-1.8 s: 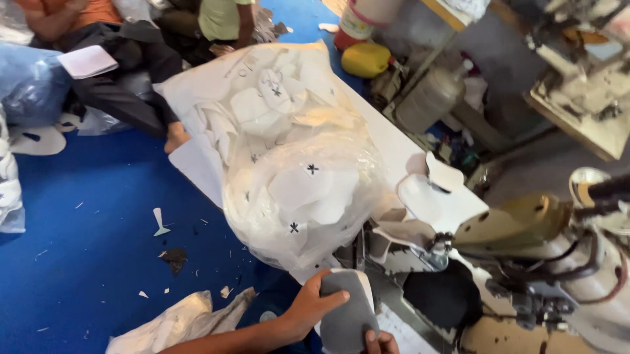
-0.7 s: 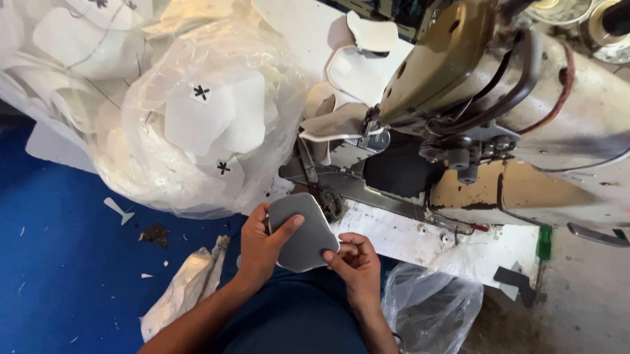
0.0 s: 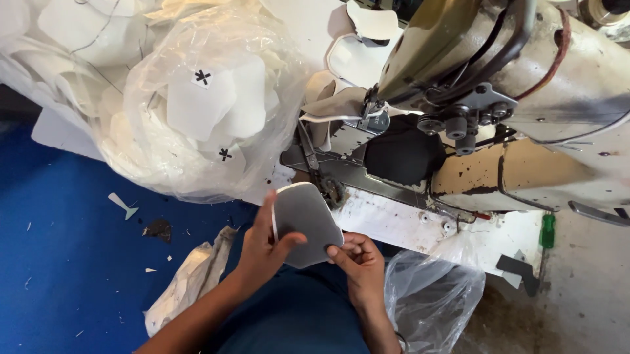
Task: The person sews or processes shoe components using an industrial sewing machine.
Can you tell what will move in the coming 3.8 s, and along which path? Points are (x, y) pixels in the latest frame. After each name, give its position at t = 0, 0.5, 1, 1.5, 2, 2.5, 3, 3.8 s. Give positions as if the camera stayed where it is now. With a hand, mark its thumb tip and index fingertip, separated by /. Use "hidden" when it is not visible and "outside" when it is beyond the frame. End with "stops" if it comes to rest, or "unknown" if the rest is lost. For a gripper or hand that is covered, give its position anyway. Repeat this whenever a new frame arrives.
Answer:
gray fabric piece with white foam backing: (306, 225) (321, 160) (332, 98) (329, 92) (320, 97) (320, 106) (318, 108) (327, 114)
left hand: (301, 238)/(271, 194) (333, 193)/(335, 176) (333, 136)/(339, 106) (322, 128)/(338, 101) (329, 128)/(328, 97) (336, 139)/(331, 114) (342, 145)/(336, 124) (366, 157)/(345, 121)
right hand: (333, 251)/(340, 238) (354, 196)/(364, 183) (463, 190)/(484, 188) (521, 213)/(555, 217) (358, 202)/(360, 202) (361, 198)/(361, 201) (365, 200)/(365, 203) (511, 199)/(568, 217)

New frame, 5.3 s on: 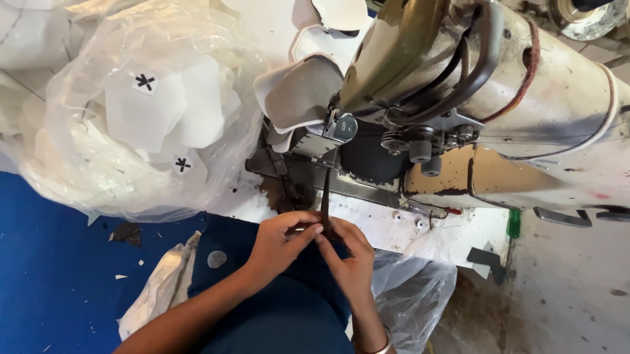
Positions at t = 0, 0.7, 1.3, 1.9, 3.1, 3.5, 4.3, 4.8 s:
gray fabric piece: (327, 199) (345, 185) (320, 226) (320, 232) (283, 230) (282, 227) (306, 119) (307, 94)
gray fabric piece: (325, 199) (295, 194) (364, 162) stops
white foam piece with star mark: (145, 111) (145, 111) (145, 111) (131, 174) (280, 219) (280, 221) (299, 120) (304, 100)
left hand: (317, 230)/(320, 222) (279, 201)/(275, 202) (284, 224)/(284, 207) (131, 160)/(106, 156) (269, 218)/(265, 208) (269, 220)/(246, 190) (312, 152)/(316, 119) (301, 141)/(319, 107)
right hand: (321, 237)/(328, 218) (366, 194)/(369, 192) (320, 229)/(325, 214) (337, 233)/(334, 226) (316, 254)/(321, 253) (314, 255)/(319, 238) (337, 166)/(340, 149) (480, 212)/(518, 221)

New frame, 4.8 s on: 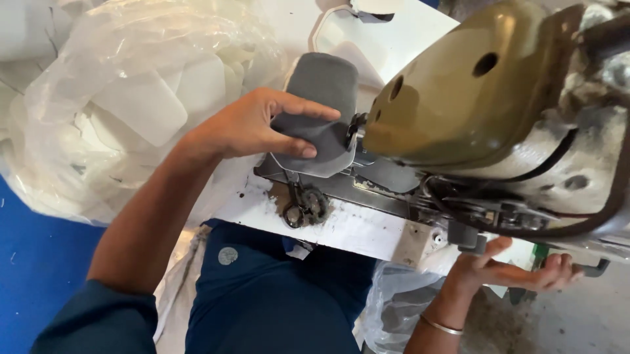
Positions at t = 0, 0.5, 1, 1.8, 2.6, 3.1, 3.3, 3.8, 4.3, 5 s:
gray fabric piece: (317, 113) (302, 115) (294, 140) (292, 135) (317, 107) (330, 122) (326, 118) stops
gray fabric piece: (389, 176) (389, 176) (389, 176) (389, 176) (389, 176) (389, 176) (396, 179) (366, 241) (344, 288) (311, 274)
white foam piece with star mark: (315, 113) (300, 116) (292, 142) (292, 137) (317, 108) (330, 125) (318, 126) stops
white foam piece with star mark: (140, 105) (140, 105) (140, 105) (140, 105) (140, 105) (140, 105) (140, 105) (115, 107) (260, 219) (307, 243)
left hand: (311, 158)/(336, 116) (309, 164)/(319, 108) (321, 175)/(315, 138) (325, 173)/(314, 144) (319, 168)/(312, 142) (323, 154)/(323, 129) (303, 177)/(305, 153) (129, 140)/(107, 112) (232, 212)/(210, 186) (298, 247)/(295, 230)
right hand: (519, 240)/(567, 259) (374, 220)/(379, 217) (363, 214)/(365, 215) (366, 218)/(370, 216) (530, 239)/(563, 253) (408, 169)/(432, 167) (409, 181)/(433, 183) (389, 236)/(386, 226) (370, 284)/(373, 259) (343, 272)/(343, 268)

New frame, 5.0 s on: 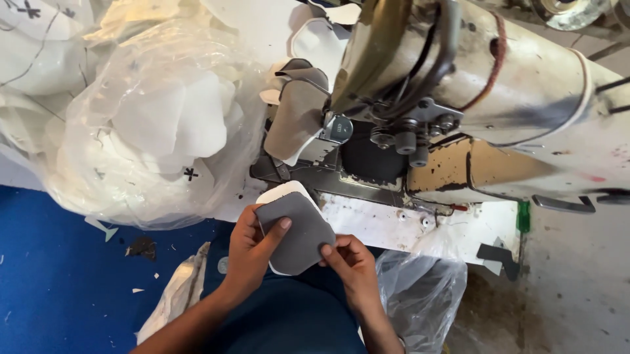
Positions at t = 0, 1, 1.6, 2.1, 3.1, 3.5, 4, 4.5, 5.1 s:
gray fabric piece: (295, 233) (305, 219) (294, 132) (294, 100) (271, 125) (275, 114) (277, 133) (285, 132) (290, 106)
white foam piece with star mark: (292, 222) (303, 216) (290, 131) (293, 103) (270, 127) (274, 118) (276, 134) (284, 134) (289, 108)
left hand: (284, 222)/(281, 211) (311, 241)/(313, 222) (301, 159)/(300, 128) (293, 140)/(310, 110) (299, 158)/(289, 130) (302, 145)/(295, 118) (309, 164)/(300, 141) (329, 168)/(307, 132) (303, 174)/(301, 153)
right hand: (327, 248)/(327, 246) (333, 247)/(338, 231) (328, 173)/(328, 160) (486, 211)/(519, 215) (339, 207)/(342, 206) (337, 206)/(341, 205) (345, 209)/(352, 203) (492, 202)/(523, 207) (377, 165)/(378, 164)

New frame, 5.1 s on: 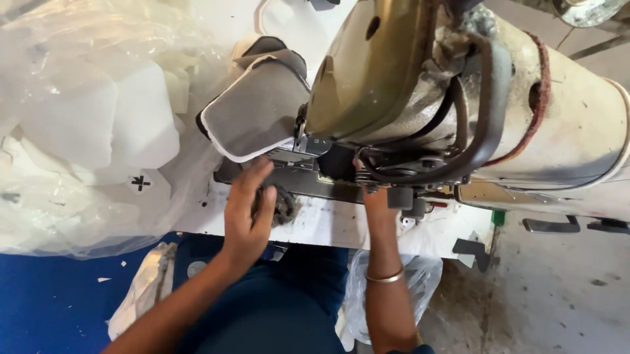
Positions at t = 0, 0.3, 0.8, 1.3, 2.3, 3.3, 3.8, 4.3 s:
gray fabric piece: hidden (342, 164) (303, 209) (302, 209) (317, 209) (274, 261) (260, 246) (252, 247)
gray fabric piece: hidden (340, 165) (298, 212) (296, 214) (342, 165) stops
white foam piece: (71, 116) (71, 116) (71, 116) (71, 116) (71, 116) (257, 239) (251, 238) (244, 241)
left hand: (272, 191)/(268, 167) (295, 225)/(297, 210) (294, 231)/(293, 219) (289, 236)/(289, 231) (185, 199)/(181, 183) (231, 246)/(248, 236) (243, 248)/(246, 233) (232, 254)/(208, 214)
right hand: (358, 163)/(359, 161) (350, 182)/(367, 175) (297, 243)/(301, 220) (295, 244)/(297, 232) (309, 220)/(315, 201) (285, 254)/(283, 236) (292, 258)/(291, 249) (288, 265)/(298, 240)

